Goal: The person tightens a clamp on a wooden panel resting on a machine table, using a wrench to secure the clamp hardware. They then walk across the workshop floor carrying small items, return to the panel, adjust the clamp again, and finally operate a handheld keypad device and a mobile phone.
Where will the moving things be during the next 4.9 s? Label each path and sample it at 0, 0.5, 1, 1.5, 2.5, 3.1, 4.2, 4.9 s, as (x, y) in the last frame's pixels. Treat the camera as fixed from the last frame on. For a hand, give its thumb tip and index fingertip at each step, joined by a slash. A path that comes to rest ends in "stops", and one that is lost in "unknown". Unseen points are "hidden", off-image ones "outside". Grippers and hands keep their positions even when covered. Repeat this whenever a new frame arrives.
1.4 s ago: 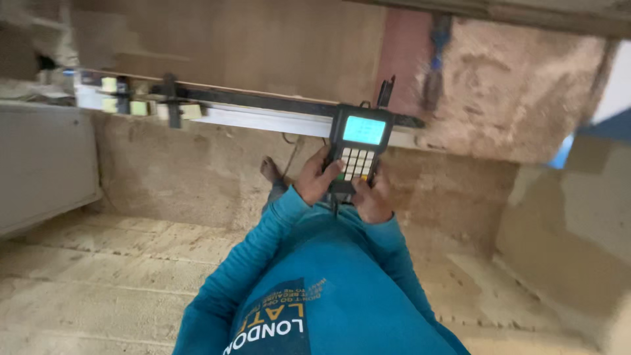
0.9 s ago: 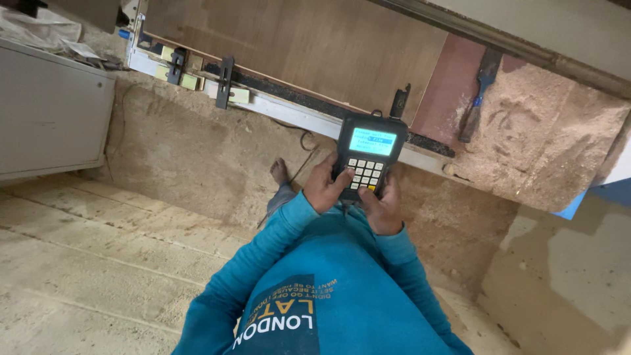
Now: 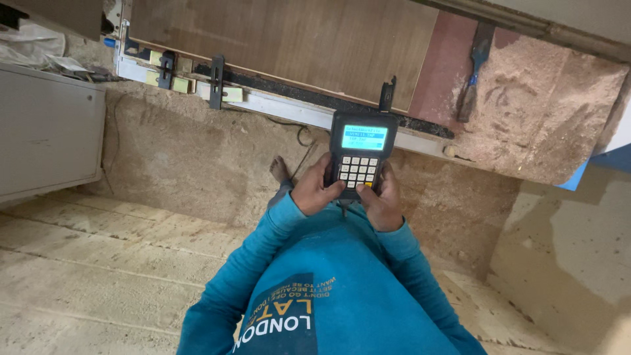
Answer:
black handheld keypad controller: (361, 156) (358, 158) (363, 154) (355, 153) (345, 160) (346, 157) (428, 160) (469, 177)
left hand: (342, 184)/(343, 155) (340, 187)/(341, 160) (347, 184)/(345, 154) (344, 167)/(339, 154) (340, 168)/(338, 157) (339, 175)/(337, 158) (353, 194)/(352, 189) (372, 203)/(369, 199)
right hand: (359, 184)/(370, 154) (357, 187)/(366, 160) (362, 182)/(368, 162) (355, 178)/(362, 156) (349, 186)/(358, 157) (351, 186)/(360, 158) (422, 187)/(434, 166) (461, 198)/(471, 184)

